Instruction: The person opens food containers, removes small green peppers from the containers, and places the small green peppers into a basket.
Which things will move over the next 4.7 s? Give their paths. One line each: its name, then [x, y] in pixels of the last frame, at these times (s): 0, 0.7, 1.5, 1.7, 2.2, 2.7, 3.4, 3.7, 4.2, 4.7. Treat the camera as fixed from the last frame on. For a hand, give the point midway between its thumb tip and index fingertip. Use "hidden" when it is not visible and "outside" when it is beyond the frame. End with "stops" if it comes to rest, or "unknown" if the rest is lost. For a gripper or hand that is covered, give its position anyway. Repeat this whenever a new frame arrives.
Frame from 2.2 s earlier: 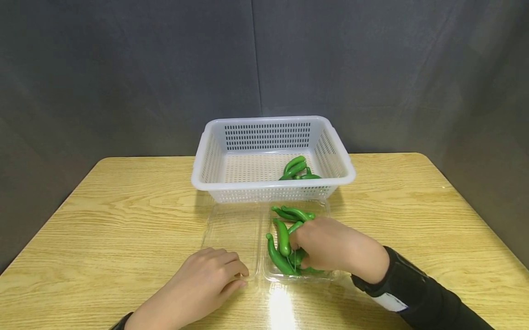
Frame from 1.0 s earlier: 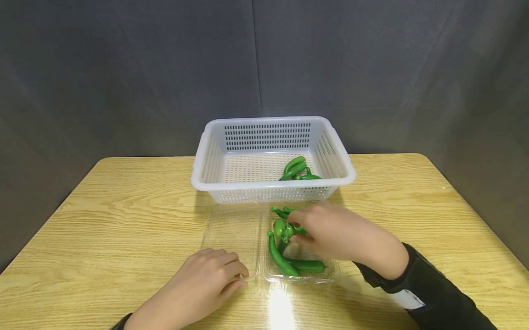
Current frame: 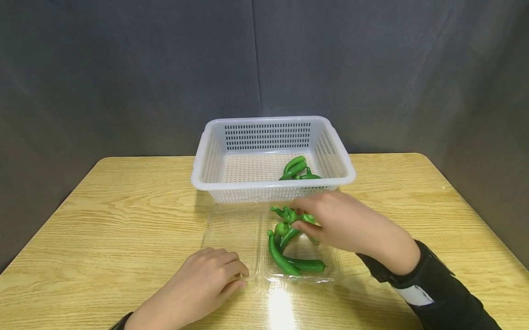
small green pepper: [294, 215] [293, 207] [301, 192] [303, 188] [307, 179] [308, 177] [311, 172] [312, 171] stops
small green pepper with a thin stem: [281, 232] [286, 226] [291, 217] [290, 219] [291, 205] [292, 204] [283, 222] stops
right hand: [291, 218] [294, 210] [301, 194] [301, 190] [303, 180] [306, 175] [308, 171] stops

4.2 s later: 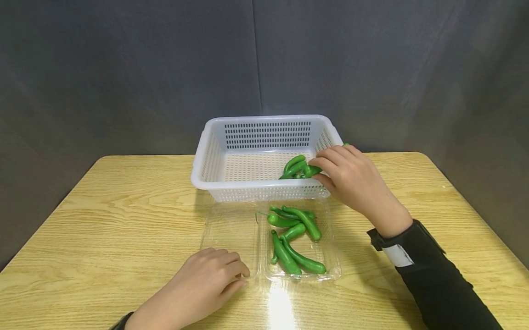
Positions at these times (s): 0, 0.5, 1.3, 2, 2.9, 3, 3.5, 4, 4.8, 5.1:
small green pepper: [315, 170] [313, 167] [313, 169] [313, 169] [304, 174] [304, 174] [304, 174] [304, 174] hidden hidden
right hand: [312, 169] [309, 167] [310, 169] [312, 168] [315, 165] [315, 165] [312, 166] [308, 169] [296, 181] [293, 184]

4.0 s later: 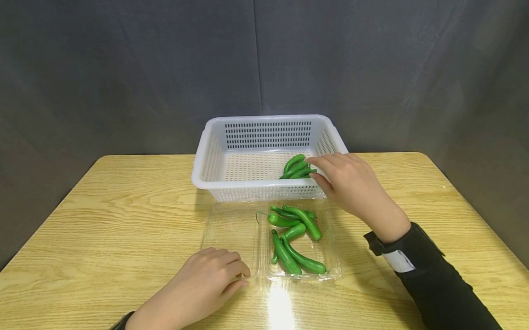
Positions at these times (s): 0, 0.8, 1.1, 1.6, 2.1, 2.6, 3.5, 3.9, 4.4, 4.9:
small green pepper with a thin stem: [283, 221] [283, 221] [283, 221] [283, 221] [283, 221] [283, 221] [279, 222] [275, 224] [273, 228] [273, 228]
right hand: [309, 168] [296, 181] [293, 184] [286, 194] [282, 200] [278, 210] [274, 220] [271, 223] stops

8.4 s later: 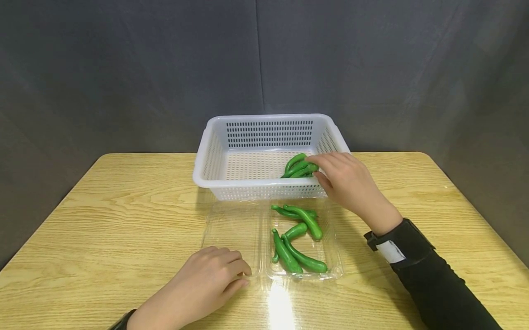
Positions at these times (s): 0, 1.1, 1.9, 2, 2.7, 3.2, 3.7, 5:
small green pepper with a thin stem: [310, 169] [299, 175] stops
right hand: [310, 167] [311, 167] [302, 176] [301, 178] [294, 196] [288, 212] [293, 222] [298, 252]

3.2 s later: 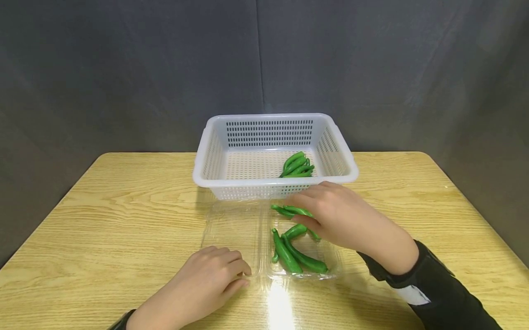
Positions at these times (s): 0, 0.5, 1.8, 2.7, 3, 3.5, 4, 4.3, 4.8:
right hand: [288, 212] [293, 222] [298, 252] [306, 259] [309, 261] [311, 261] [311, 261] [310, 260] [313, 254]

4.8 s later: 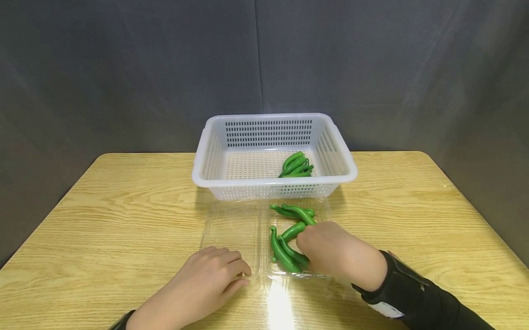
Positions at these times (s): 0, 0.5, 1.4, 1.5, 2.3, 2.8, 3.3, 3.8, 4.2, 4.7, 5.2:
long curved green pepper: [298, 258] [294, 253] [294, 246] [294, 246] [286, 227] [281, 214] [279, 201] [282, 189] [285, 186] [293, 175] [299, 170]
right hand: [312, 254] [304, 249] [306, 244] [306, 243] [298, 228] [293, 214] [289, 200] [291, 189] [295, 183] [302, 176] [306, 172]

